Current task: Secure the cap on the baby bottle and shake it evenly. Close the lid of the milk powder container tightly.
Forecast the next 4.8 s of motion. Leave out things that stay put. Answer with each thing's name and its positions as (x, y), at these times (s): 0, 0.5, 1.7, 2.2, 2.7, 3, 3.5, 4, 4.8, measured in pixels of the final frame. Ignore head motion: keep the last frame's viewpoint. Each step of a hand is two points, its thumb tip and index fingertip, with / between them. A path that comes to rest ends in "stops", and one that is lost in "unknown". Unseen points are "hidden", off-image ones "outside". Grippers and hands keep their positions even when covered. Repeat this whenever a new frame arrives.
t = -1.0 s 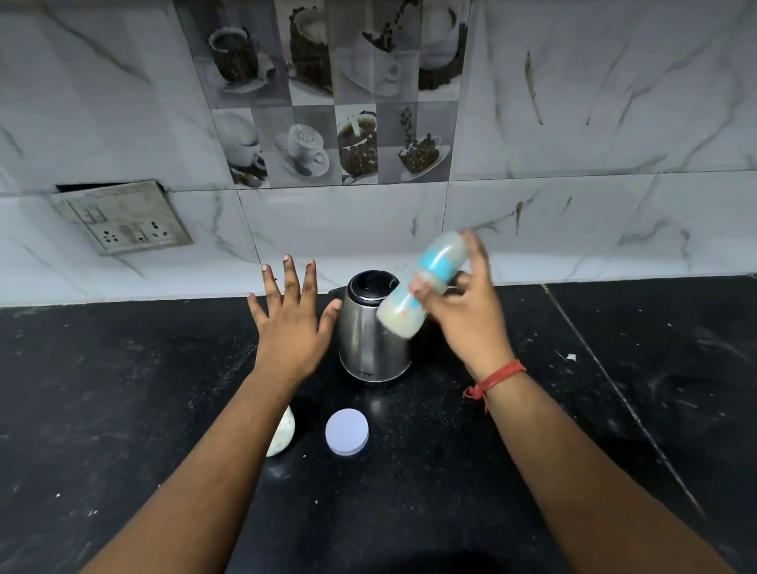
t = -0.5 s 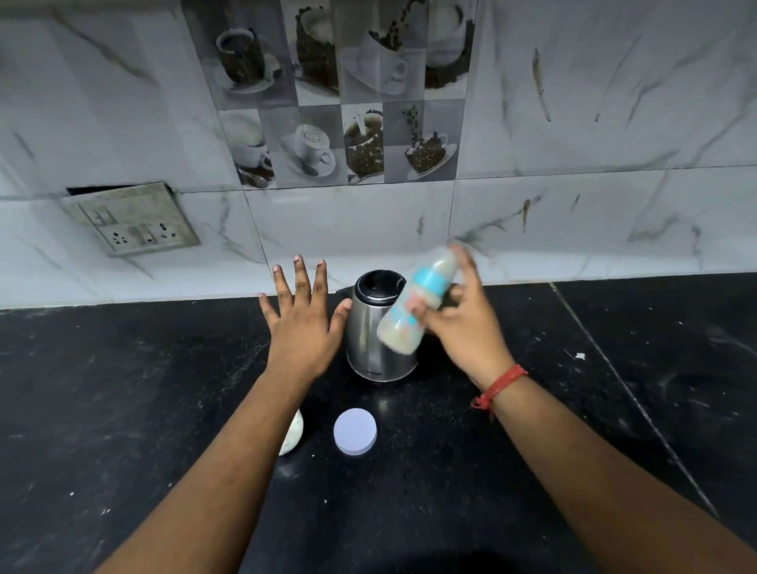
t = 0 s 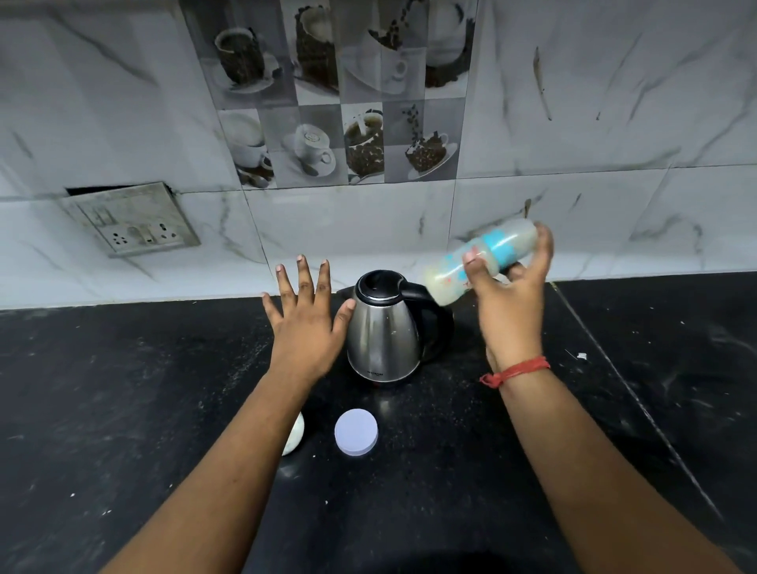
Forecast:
baby bottle with blue collar: (479, 260) (412, 311) (416, 303) (425, 306) (429, 407) (428, 414) stops
round lavender lid: (356, 431) (356, 431) (356, 431) (356, 431) (356, 431) (356, 431) (356, 431) (356, 431) (340, 434)
clear milk powder jar: (293, 433) (293, 433) (293, 433) (293, 433) (293, 433) (293, 433) (293, 433) (293, 433) (264, 421)
left hand: (350, 300)/(322, 262) (346, 299)/(320, 260) (349, 304)/(323, 266) (361, 326)/(336, 285) (387, 408)/(368, 362) (395, 442)/(377, 394) (390, 442)/(369, 394) (346, 419)/(321, 370) (282, 448)/(244, 397)
right hand: (465, 261)/(530, 224) (405, 315)/(439, 253) (412, 305)/(445, 243) (426, 313)/(445, 243) (420, 418)/(431, 350) (423, 428)/(432, 365) (418, 429)/(445, 359) (366, 406)/(370, 351) (338, 456)/(340, 408)

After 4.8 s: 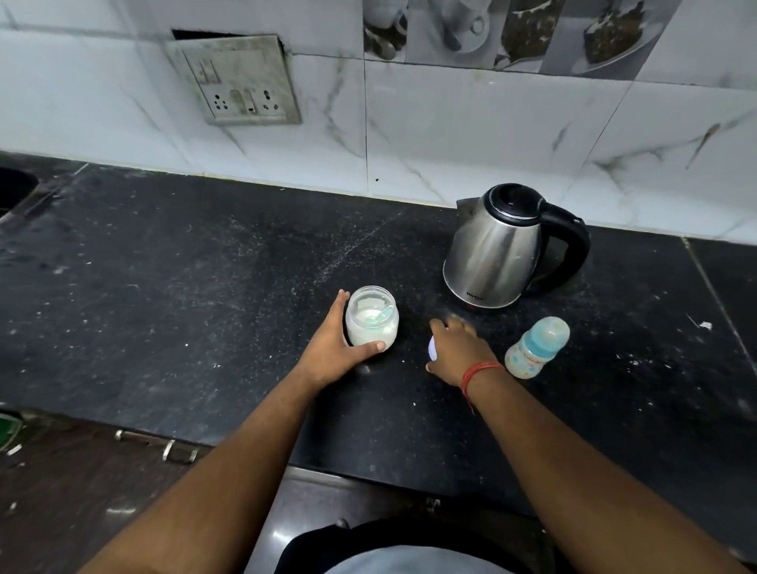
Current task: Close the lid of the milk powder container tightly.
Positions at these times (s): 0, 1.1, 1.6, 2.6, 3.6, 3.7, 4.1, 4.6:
round lavender lid: (434, 348) (487, 264) (506, 265) (499, 258) (475, 243) (468, 250) (460, 258) (405, 284)
clear milk powder jar: (371, 320) (486, 286) (506, 283) (508, 275) (489, 283) (484, 287) (473, 290) (411, 301)
left hand: (383, 348)/(345, 293) (478, 313)/(462, 254) (488, 310)/(478, 249) (493, 305)/(481, 241) (479, 301)/(464, 247) (477, 305)/(462, 254) (468, 310)/(454, 254) (424, 324)/(400, 272)
right hand: (429, 368)/(434, 323) (475, 285)/(473, 233) (492, 285)/(485, 233) (484, 248)/(504, 252) (448, 248)/(478, 233) (443, 259)/(467, 243) (438, 278)/(437, 237) (399, 314)/(412, 249)

